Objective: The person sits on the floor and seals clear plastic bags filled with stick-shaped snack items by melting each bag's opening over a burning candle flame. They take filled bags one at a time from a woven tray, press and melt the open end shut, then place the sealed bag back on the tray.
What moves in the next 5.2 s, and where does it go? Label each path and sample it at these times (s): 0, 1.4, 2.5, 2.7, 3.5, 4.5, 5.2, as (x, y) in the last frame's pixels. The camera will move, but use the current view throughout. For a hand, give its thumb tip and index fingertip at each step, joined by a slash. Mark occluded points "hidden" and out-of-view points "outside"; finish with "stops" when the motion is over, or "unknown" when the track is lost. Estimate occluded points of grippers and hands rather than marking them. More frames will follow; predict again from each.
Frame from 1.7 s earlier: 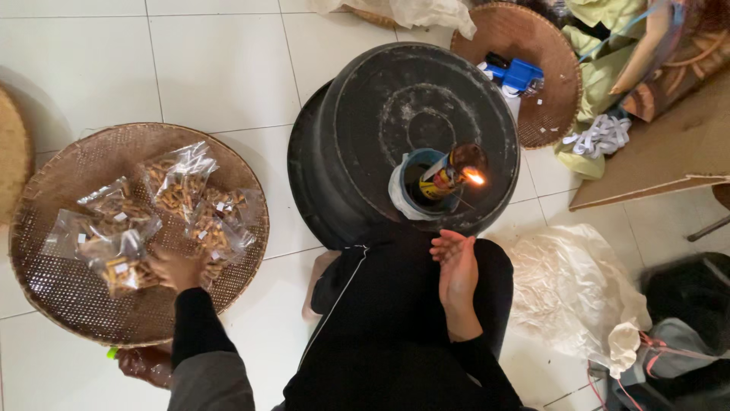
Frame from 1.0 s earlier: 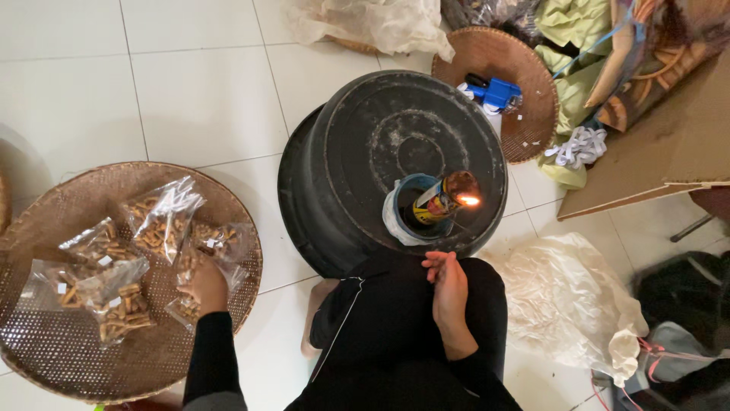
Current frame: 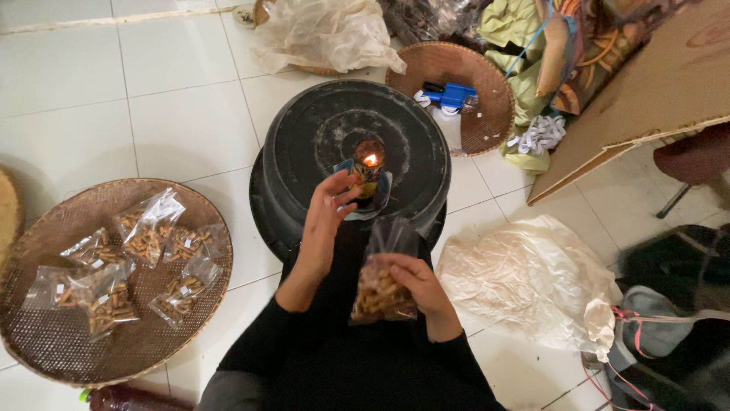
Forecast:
clear plastic bag of stick snacks: (384, 277) (413, 274) (376, 274) (375, 276) (372, 280) (375, 289) (375, 292)
left hand: (330, 197)/(341, 173) (409, 305)/(404, 264) (354, 243)/(359, 232) (360, 248)/(358, 228) (370, 235)/(366, 231) (369, 245)/(367, 244) (356, 248)/(355, 246)
right hand: (388, 266)/(373, 255) (407, 261)/(408, 253) (410, 245)/(404, 231) (400, 250)/(403, 226) (391, 237)/(389, 240) (376, 243)/(376, 244) (377, 246)/(375, 248)

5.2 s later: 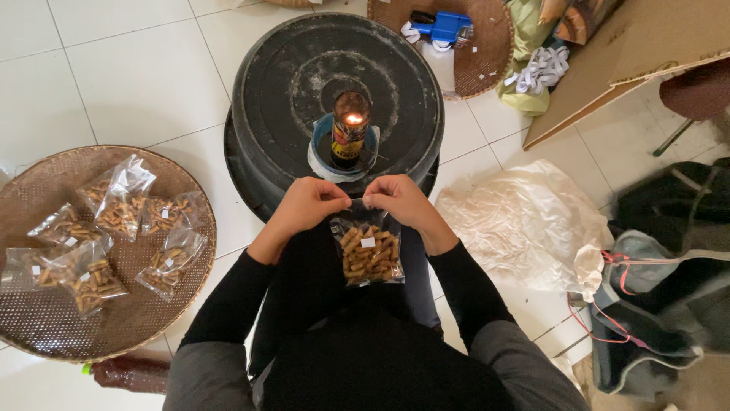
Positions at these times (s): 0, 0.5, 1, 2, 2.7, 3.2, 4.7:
clear plastic bag of stick snacks: (368, 244) (371, 244) (368, 235) (362, 208) (366, 202) (367, 199) (373, 194)
left hand: (346, 203)/(346, 201) (351, 225)/(349, 201) (356, 214)/(354, 220) (343, 164)/(344, 169) (341, 158)/(345, 167) (344, 155)/(348, 165) (347, 151)/(353, 159)
right hand: (368, 199)/(366, 201) (366, 212)/(366, 212) (391, 199)/(393, 199) (375, 153)/(368, 156) (376, 146)/(373, 153) (380, 144)/(374, 149) (389, 140)/(387, 144)

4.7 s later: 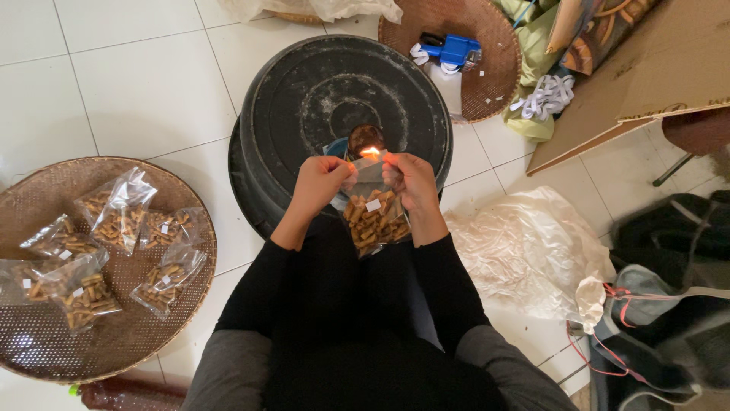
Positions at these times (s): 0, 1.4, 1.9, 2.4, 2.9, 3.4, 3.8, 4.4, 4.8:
clear plastic bag of stick snacks: (374, 209) (380, 203) (384, 200) (387, 200) (388, 200) (391, 200) (392, 198) stops
left hand: (350, 166)/(355, 173) (347, 166)/(351, 170) (348, 166)/(353, 169) (352, 165)/(356, 170) (349, 166)/(356, 169) (351, 167)/(359, 170) (355, 165)/(361, 168) (361, 162)/(363, 168) (364, 160)/(367, 167)
right hand: (392, 155)/(390, 159) (403, 151)/(400, 154) (408, 149)/(406, 154) (411, 149)/(409, 153) (413, 149)/(411, 154) (417, 150)/(415, 154) (420, 149)/(418, 153) (424, 148)/(423, 152) (428, 148)/(426, 152)

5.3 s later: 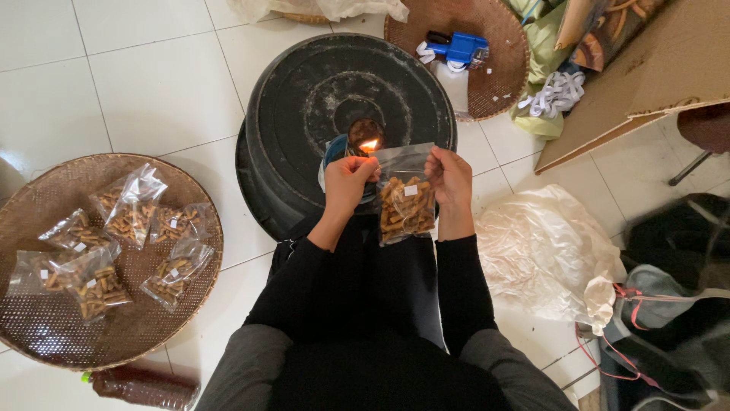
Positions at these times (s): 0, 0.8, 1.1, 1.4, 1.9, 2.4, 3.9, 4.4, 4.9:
clear plastic bag of stick snacks: (406, 195) (408, 196) (409, 195) (409, 194) (406, 193) (402, 190) (363, 213) (361, 238) (346, 251)
left hand: (374, 158)/(376, 165) (376, 158)/(379, 166) (376, 157)/(379, 167) (377, 156)/(380, 165) (373, 156)/(377, 163) (367, 159)/(372, 164) (323, 197)/(325, 194) (322, 198)/(328, 196) (345, 215)/(346, 202)
right hand: (437, 148)/(437, 152) (441, 148)/(439, 152) (442, 147)/(440, 151) (443, 147)/(441, 151) (441, 146)/(440, 149) (436, 143)/(434, 146) (392, 162)/(388, 164) (404, 186)/(399, 186) (371, 192)/(361, 191)

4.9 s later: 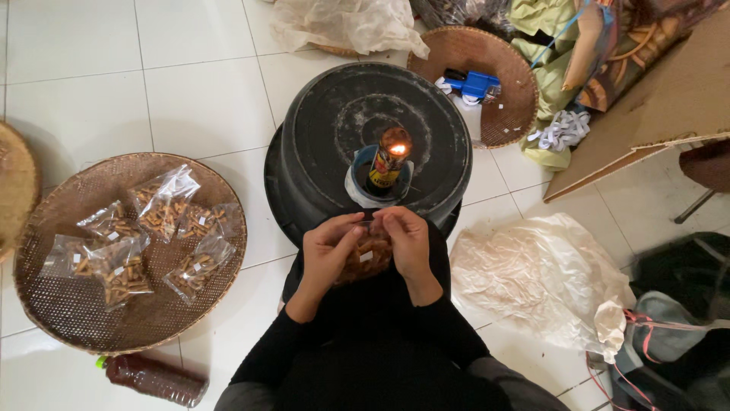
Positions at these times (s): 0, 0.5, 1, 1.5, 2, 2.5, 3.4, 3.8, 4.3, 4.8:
clear plastic bag of stick snacks: (366, 251) (313, 258) (123, 267) (162, 263) stops
clear plastic bag of stick snacks: (200, 269) (200, 269) (200, 269) (202, 278) (196, 263) (271, 247) (399, 240) (383, 249) (389, 278) (383, 278)
left hand: (358, 231)/(360, 219) (295, 248)/(297, 237) (165, 277)/(162, 279) (251, 278)/(232, 259) (223, 274)/(215, 272) (275, 258)/(276, 253) (373, 224)/(376, 198) (371, 220)/(403, 234) (359, 249)/(394, 246) (362, 241)/(372, 242)
right hand: (385, 211)/(375, 210) (357, 218)/(332, 216) (397, 235)/(372, 240) (388, 254)/(369, 257) (391, 250)/(372, 254) (358, 275)/(372, 206) (419, 241)/(395, 209) (418, 234)/(415, 213) (411, 242)/(403, 239) (408, 248)/(402, 244)

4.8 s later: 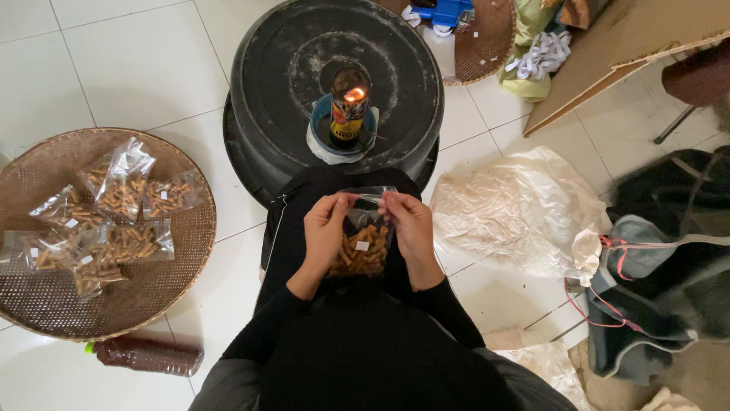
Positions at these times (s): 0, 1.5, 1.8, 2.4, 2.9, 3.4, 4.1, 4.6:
clear plastic bag of stick snacks: (362, 234) (367, 225) (364, 215) (361, 218) (359, 217) (362, 217) stops
left hand: (344, 198)/(354, 197) (343, 208)/(350, 196) (349, 196)/(351, 174) (342, 187)/(346, 173) (358, 182)/(355, 170) (369, 180)/(364, 175) (368, 180)/(365, 178) (354, 187)/(354, 184)
right hand: (392, 199)/(386, 195) (405, 204)/(399, 197) (395, 199)/(398, 173) (394, 182)/(398, 181) (385, 177)/(384, 177) (385, 176)/(383, 175) (377, 177)/(374, 177) (378, 182)/(376, 183)

